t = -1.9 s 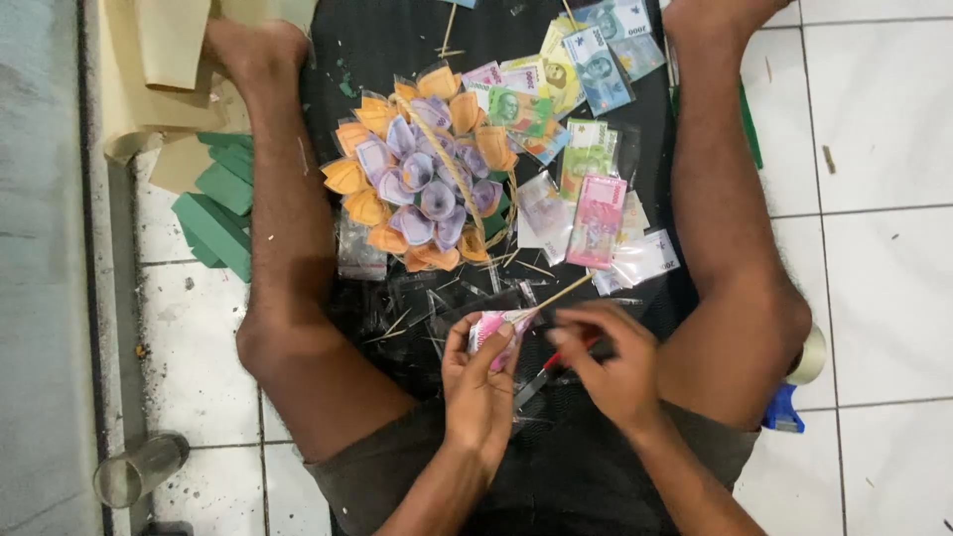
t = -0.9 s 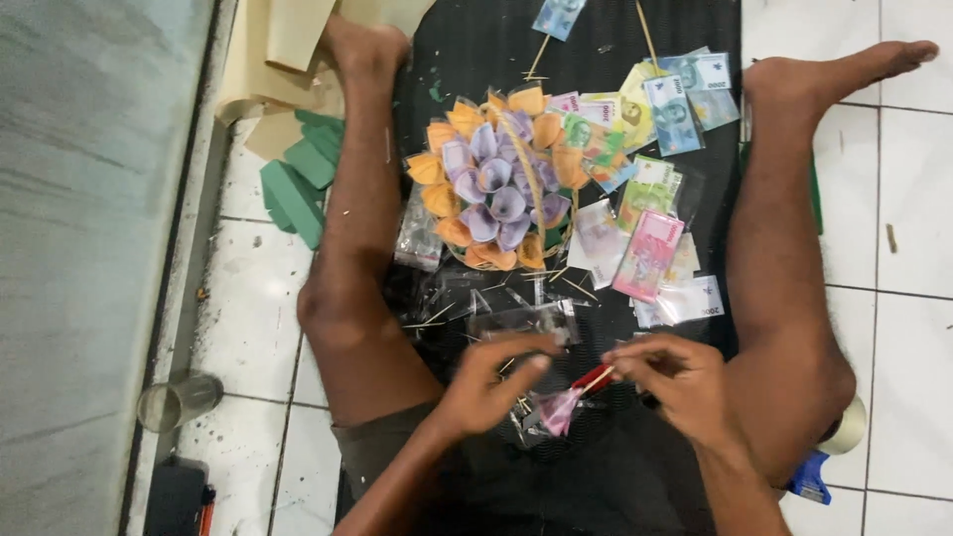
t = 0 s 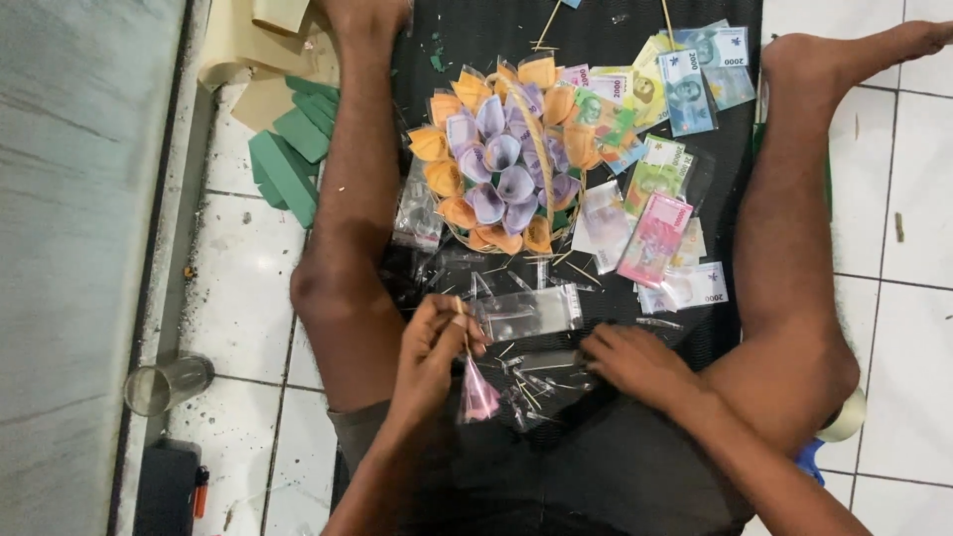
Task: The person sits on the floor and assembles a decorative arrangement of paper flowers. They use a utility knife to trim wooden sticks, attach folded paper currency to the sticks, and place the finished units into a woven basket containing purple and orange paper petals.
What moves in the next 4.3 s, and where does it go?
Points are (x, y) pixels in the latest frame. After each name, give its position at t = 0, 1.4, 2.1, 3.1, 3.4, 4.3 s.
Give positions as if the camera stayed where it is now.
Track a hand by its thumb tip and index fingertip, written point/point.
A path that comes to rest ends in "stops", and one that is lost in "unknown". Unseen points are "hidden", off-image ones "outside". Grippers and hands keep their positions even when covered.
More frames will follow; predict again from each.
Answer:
pink banknote flower on a wooden stick: (476, 390) (620, 435) (623, 431) (637, 357) (679, 353) (728, 314)
red-handled knife: (584, 359) (739, 333) (688, 355) (703, 349) stops
left hand: (459, 318)/(467, 308) (677, 366)/(683, 371) (670, 359)/(687, 357) (549, 320)/(542, 310) (584, 330)/(575, 325) (529, 157)/(538, 154)
right hand: (592, 365)/(588, 346) (739, 318)/(735, 328) (686, 326)/(694, 346) (578, 365)/(580, 341) (605, 343)/(611, 335) (665, 317)/(670, 308)

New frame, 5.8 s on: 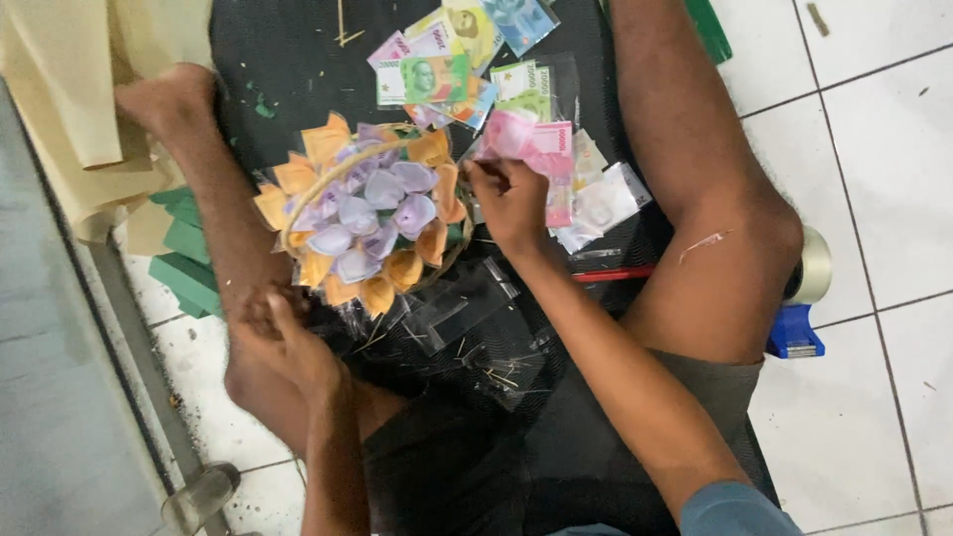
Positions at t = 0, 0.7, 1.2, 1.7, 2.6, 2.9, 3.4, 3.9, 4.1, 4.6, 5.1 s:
pink banknote flower on a wooden stick: (505, 137) (521, 126) (472, 299) (401, 439) (422, 429) (470, 432) (527, 455) (559, 451) (554, 460) (521, 478) (503, 474)
red-handled knife: (596, 275) (596, 275) (596, 275) (570, 277) (562, 293) (558, 304) (568, 333) (656, 308) (681, 292) (578, 348) (592, 319)
left hand: (266, 285)/(242, 292) (433, 361)/(437, 357) (478, 409)/(479, 402) (370, 396)/(372, 371) (404, 374)/(417, 356) (453, 340)/(477, 341) (530, 357)/(551, 374) (584, 369)/(598, 383) (574, 370)/(594, 388) (520, 387)/(553, 400) (505, 395)/(533, 397)
right hand: (469, 157)/(468, 170) (511, 203)/(505, 194) (492, 352)/(492, 360) (594, 301)/(585, 259) (554, 308)/(549, 277) (535, 309)/(540, 312) (534, 294)/(582, 328) (641, 294)/(642, 304) (667, 285)/(667, 286) (551, 345)/(577, 349) (578, 323)/(580, 318)

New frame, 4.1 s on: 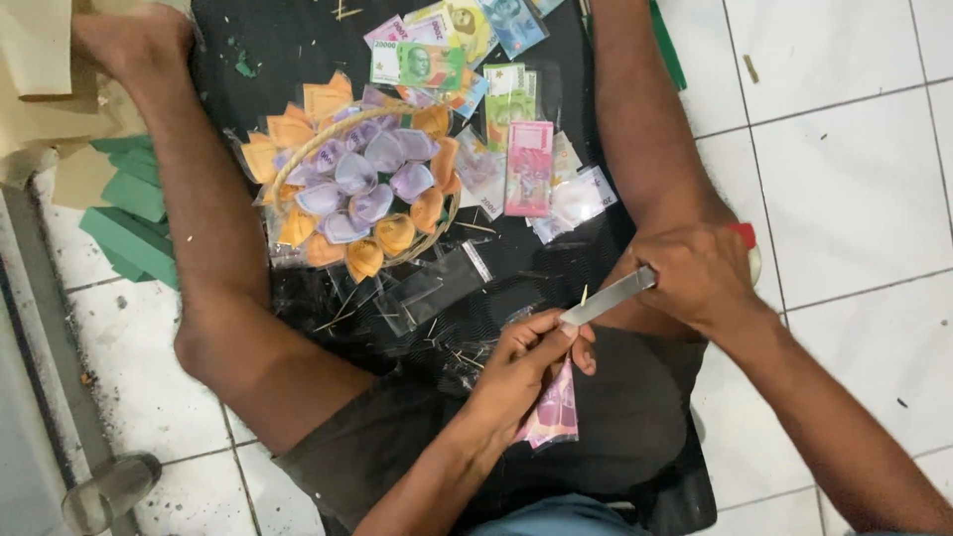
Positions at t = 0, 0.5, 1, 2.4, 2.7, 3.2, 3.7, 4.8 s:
pink banknote flower on a wooden stick: (555, 405) (530, 416) (509, 417) (501, 431) (506, 425) (522, 313) (538, 316) (490, 151)
red-handled knife: (652, 275) (574, 311) (585, 288) (588, 199) (557, 192) (570, 197) stops
left hand: (577, 322)/(593, 339) (532, 331)/(561, 346) (515, 341)/(538, 347) (513, 354)/(538, 366) (495, 356)/(507, 331) (452, 309)/(447, 309) (472, 307)/(465, 310) (323, 190)/(312, 156)
right hand: (641, 270)/(640, 271) (547, 309)/(571, 313) (572, 290)/(573, 287) (558, 196)/(600, 221) (546, 206)/(565, 197) (498, 327)/(500, 297) (507, 323)/(512, 305) (470, 173)/(473, 162)

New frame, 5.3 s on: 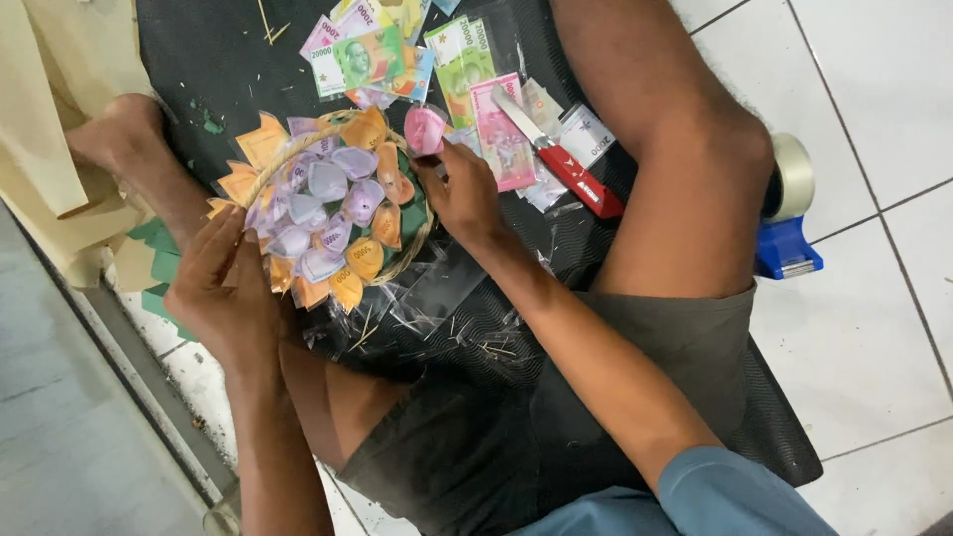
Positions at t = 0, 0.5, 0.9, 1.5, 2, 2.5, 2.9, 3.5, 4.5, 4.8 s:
pink banknote flower on a wooden stick: (424, 132) (426, 126) (410, 139) (410, 149) (409, 136) (414, 133) (422, 108) (402, 127) (402, 133) (414, 134)
left hand: (244, 232)/(238, 211) (238, 231)/(239, 211) (247, 222)/(236, 213) (242, 229)/(236, 208) (228, 229)/(229, 206) (208, 233)/(216, 211) (206, 238)/(216, 209) (215, 229)/(218, 203) (232, 230)/(231, 210) (226, 224)/(226, 206)
right hand: (415, 164)/(415, 155) (415, 160)/(414, 144) (420, 164)/(416, 159) (415, 172)/(415, 160) (397, 158)/(403, 160) (395, 168)/(397, 154) (402, 147)/(403, 136) (385, 167)/(392, 142) (385, 163)/(393, 136) (402, 166)/(406, 141)

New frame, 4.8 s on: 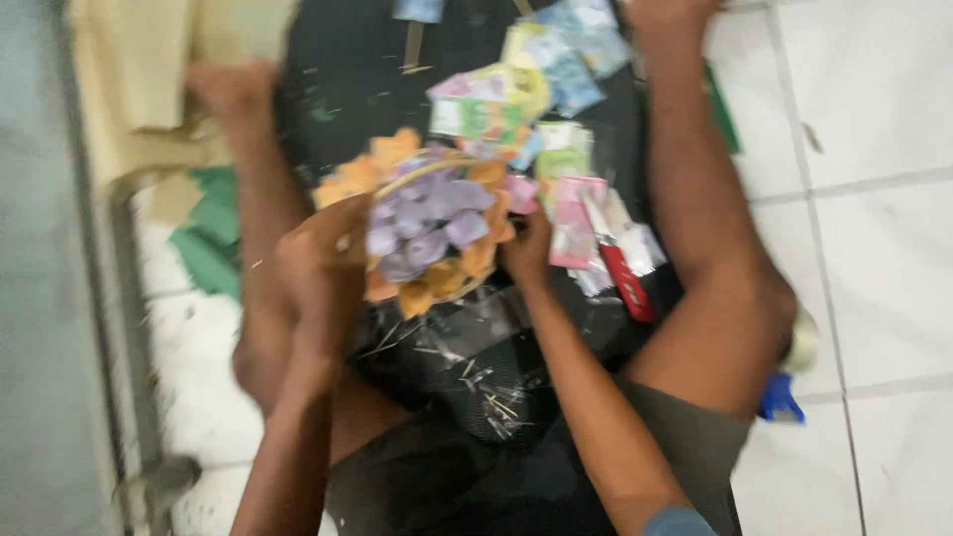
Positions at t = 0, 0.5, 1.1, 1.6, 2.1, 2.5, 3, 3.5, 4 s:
pink banknote flower on a wooden stick: (520, 195) (524, 187) (516, 192) (486, 128) (503, 166) stops
woven basket of purple and orange paper petals: (421, 220) (422, 215) (432, 216) (414, 186) (415, 164) (401, 168) stops
stack of banknotes in a clear sleeve: (576, 222) (576, 222) (576, 222) (576, 222) (576, 222) (576, 218) (573, 208) (492, 291) (504, 314)
left hand: (365, 207)/(379, 193) (353, 209)/(368, 193) (391, 199)/(392, 175) (371, 155)/(372, 146) (369, 127)/(377, 113) (258, 217)/(232, 198) (513, 337)/(509, 326) (491, 313)/(490, 287) (489, 335)/(499, 305)
right hand: (494, 215)/(505, 197) (498, 219)/(502, 206) (561, 208)/(555, 199) (603, 229)/(605, 224) (591, 250)/(613, 239) (600, 238)/(629, 223) (559, 257)/(562, 237) (467, 387)/(467, 378) (576, 252)/(571, 224)

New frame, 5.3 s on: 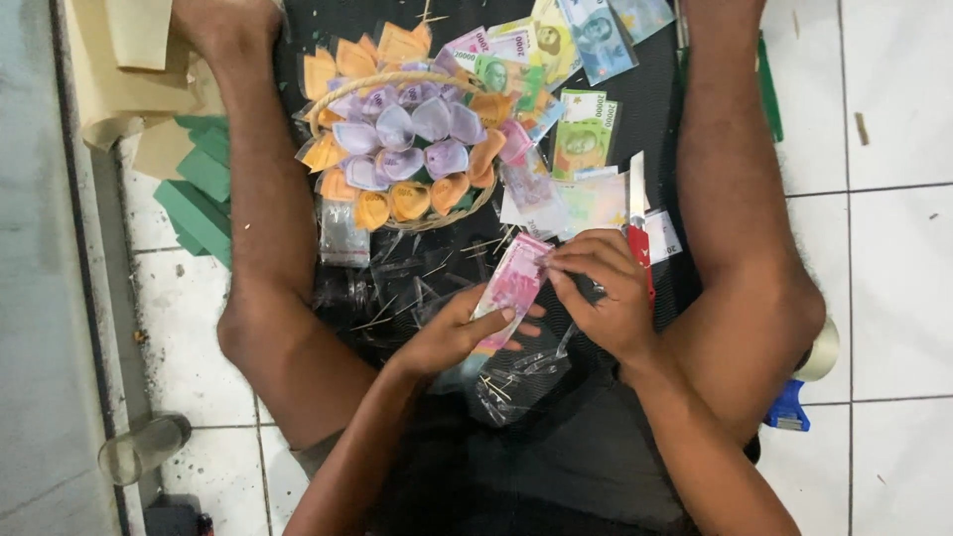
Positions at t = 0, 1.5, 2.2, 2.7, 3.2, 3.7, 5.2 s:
stack of banknotes in a clear sleeve: (508, 293) (470, 339) (482, 347) (483, 321) (441, 297) (434, 284) (434, 294)
pink and yellow banknote: hidden (539, 283) (532, 381) (555, 369) (582, 283) (549, 248) (549, 248)
left hand: (516, 313)/(531, 297) (487, 296)/(527, 294) (449, 349)/(498, 315) (461, 329)/(516, 289) (431, 288)/(457, 255) (435, 287)/(452, 239) (463, 287)/(493, 260)
right hand: (549, 267)/(545, 259) (565, 265)/(568, 245) (563, 414)/(549, 399) (598, 408)/(577, 396) (610, 242)/(616, 213) (511, 289)/(509, 274) (509, 306)/(503, 295)

